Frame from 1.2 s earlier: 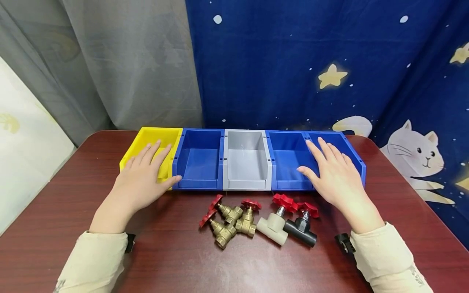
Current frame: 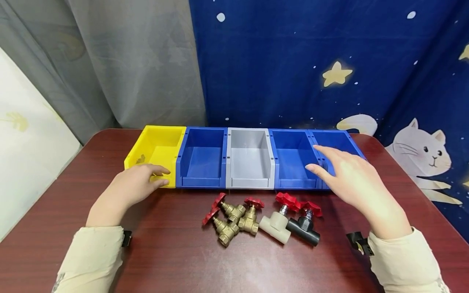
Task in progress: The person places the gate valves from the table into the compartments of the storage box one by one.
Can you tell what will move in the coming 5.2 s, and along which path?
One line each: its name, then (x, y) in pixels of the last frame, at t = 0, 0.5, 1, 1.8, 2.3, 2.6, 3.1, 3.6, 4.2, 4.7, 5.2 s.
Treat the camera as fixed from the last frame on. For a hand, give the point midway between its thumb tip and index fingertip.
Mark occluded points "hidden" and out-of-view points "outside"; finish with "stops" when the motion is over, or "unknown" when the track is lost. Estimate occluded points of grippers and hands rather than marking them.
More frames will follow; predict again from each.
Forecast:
black gate valve with red handwheel: (306, 224) (306, 224) (306, 224) (306, 224) (306, 224) (305, 224) (306, 222) (322, 209) (341, 189) (351, 168) (349, 162)
right hand: (306, 157) (302, 171) (298, 193) (295, 209) (291, 220) (292, 220) (295, 217) (310, 204) (329, 186) (338, 166) (337, 161)

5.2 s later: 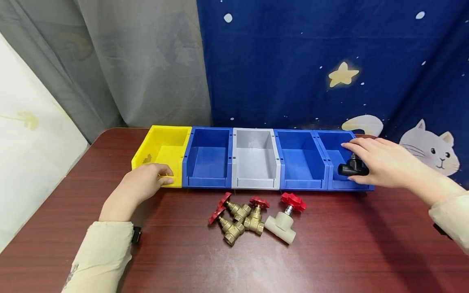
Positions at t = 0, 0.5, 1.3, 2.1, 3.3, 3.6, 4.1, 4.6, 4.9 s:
black gate valve with red handwheel: (355, 164) (349, 162) (342, 159) (337, 162) stops
right hand: (343, 162) (338, 160) (331, 159) (327, 162) (325, 161) (325, 161) (332, 161) (334, 162) (330, 170)

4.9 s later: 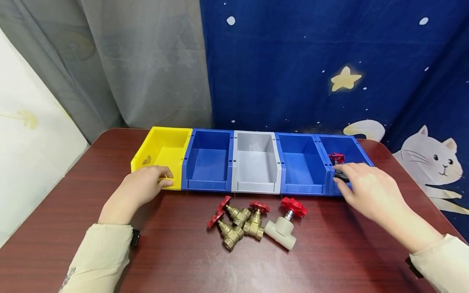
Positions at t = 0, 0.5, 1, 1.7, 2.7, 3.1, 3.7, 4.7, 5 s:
white gate valve with red handwheel: (285, 224) (285, 224) (285, 224) (285, 224) (285, 224) (284, 224) (285, 224) (295, 219) (298, 212)
right hand: (332, 174) (318, 189) (304, 198) (288, 212) (270, 222) (270, 220) (270, 221) (280, 216) (285, 210)

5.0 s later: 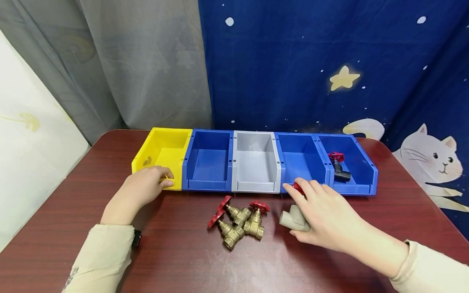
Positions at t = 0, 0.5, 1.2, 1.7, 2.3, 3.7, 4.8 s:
white gate valve with red handwheel: (298, 212) (305, 197) (308, 173) (306, 164) (299, 162) (295, 167) (297, 167)
right hand: (285, 209) (290, 195) (294, 172) (293, 163) (286, 161) (285, 166) (283, 162)

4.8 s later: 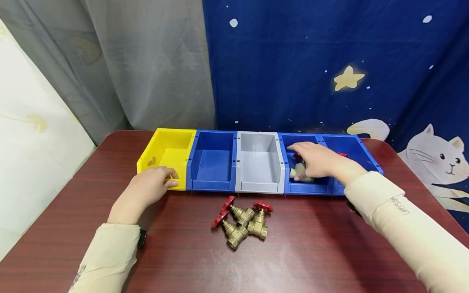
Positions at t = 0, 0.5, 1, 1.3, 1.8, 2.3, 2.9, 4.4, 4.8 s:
right hand: (287, 162) (292, 158) (296, 159) (300, 160) (323, 159) (342, 159) (346, 168) (342, 189) (341, 188)

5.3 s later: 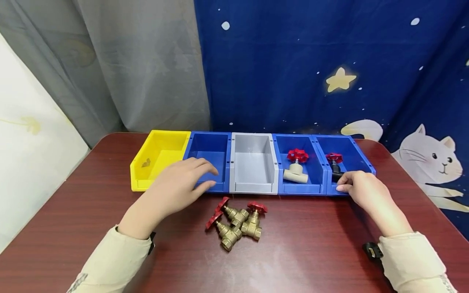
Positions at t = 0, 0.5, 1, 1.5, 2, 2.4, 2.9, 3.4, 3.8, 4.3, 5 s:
brass gate valve with red handwheel: (254, 222) (254, 222) (254, 222) (254, 222) (254, 223) (255, 224) (255, 224) (256, 223) (258, 219) (255, 211) (251, 184)
left hand: (211, 180) (226, 194) (244, 211) (256, 221) (255, 225) (254, 227) (253, 226) (253, 223) (256, 220) (255, 210) (250, 187)

